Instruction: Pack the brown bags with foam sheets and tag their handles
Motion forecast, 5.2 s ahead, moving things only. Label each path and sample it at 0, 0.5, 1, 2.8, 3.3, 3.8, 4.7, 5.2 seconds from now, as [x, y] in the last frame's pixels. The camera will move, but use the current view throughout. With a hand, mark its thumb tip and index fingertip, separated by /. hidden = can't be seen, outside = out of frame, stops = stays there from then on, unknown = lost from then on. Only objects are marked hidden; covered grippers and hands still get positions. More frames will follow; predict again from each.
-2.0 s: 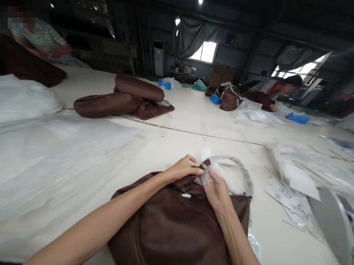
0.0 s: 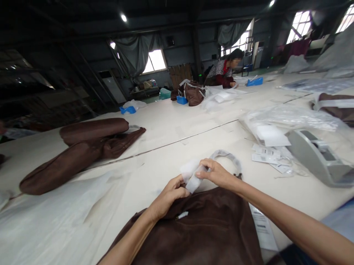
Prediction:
brown leather handbag: [194, 236] [188, 234] [181, 243] hidden hidden [199, 226] [183, 244] [221, 200]
small white foam sheet: [191, 175] [193, 176] [194, 178] hidden hidden [198, 173] [194, 174] [192, 170]
piece of clear tape: hidden hidden hidden [336, 152] outside [320, 186] [199, 179] hidden
right hand: [196, 173]/[202, 175] [206, 179]/[194, 165] [202, 179]/[201, 176] [336, 146]/[341, 153] outside [314, 183]/[320, 190] [196, 178]/[204, 185] [189, 176]/[195, 177]

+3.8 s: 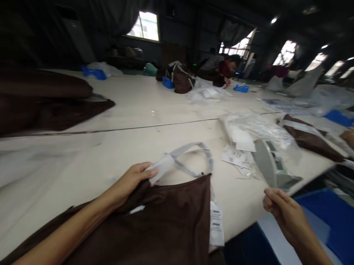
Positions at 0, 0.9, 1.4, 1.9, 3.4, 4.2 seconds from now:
brown leather handbag: [144, 232] [113, 258] [178, 201] [119, 244] [125, 240] hidden
small white foam sheet: [160, 169] [155, 170] [153, 164] [152, 170] hidden hidden
piece of clear tape: [266, 193] [159, 176] hidden hidden hidden hidden
right hand: [263, 190]/[265, 196] [156, 175]/[163, 184] [147, 171]/[156, 172] [153, 173]/[153, 175] [226, 202]/[224, 204] [205, 155]/[205, 147]

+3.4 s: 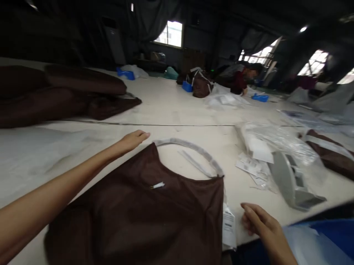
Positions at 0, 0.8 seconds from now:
right hand: [244, 205]/[239, 207] [224, 157]/[224, 150]

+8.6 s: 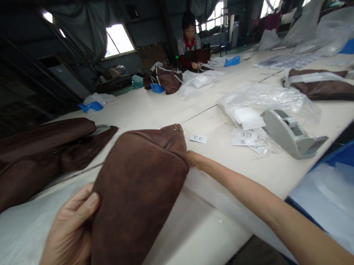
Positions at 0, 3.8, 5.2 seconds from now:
brown leather handbag: [141, 191] [175, 191] [180, 202]
long white foam strip: hidden [155, 139] [243, 186]
left hand: [108, 190]/[107, 183] [150, 137]/[150, 139] [162, 228]/[166, 221]

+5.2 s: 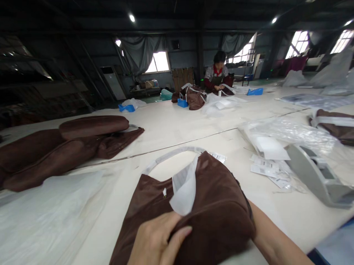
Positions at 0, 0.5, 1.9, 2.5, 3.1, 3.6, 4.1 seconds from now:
brown leather handbag: [191, 213] [135, 168] [175, 207] stops
long white foam strip: [268, 210] [212, 184] [177, 158] [175, 146] [174, 146] stops
left hand: [185, 227]/[187, 223] [135, 146]/[135, 136] [169, 166]/[166, 173] [169, 154]/[171, 154] [171, 164]/[169, 162] [167, 160]/[166, 160] [149, 253]/[151, 205]
right hand: [223, 186]/[217, 189] [189, 165]/[187, 164] unknown

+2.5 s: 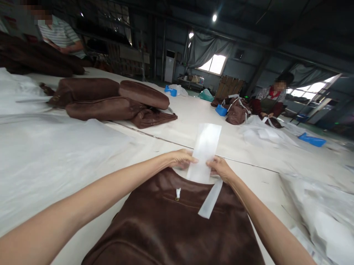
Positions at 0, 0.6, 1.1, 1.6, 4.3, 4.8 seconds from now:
left hand: [201, 162]/[198, 160] [191, 170]/[190, 166] [190, 163]/[189, 162] outside/[167, 222] outside/[34, 251] unknown
right hand: [205, 162]/[205, 160] [218, 170]/[215, 165] [208, 175]/[205, 177] outside/[253, 255] unknown

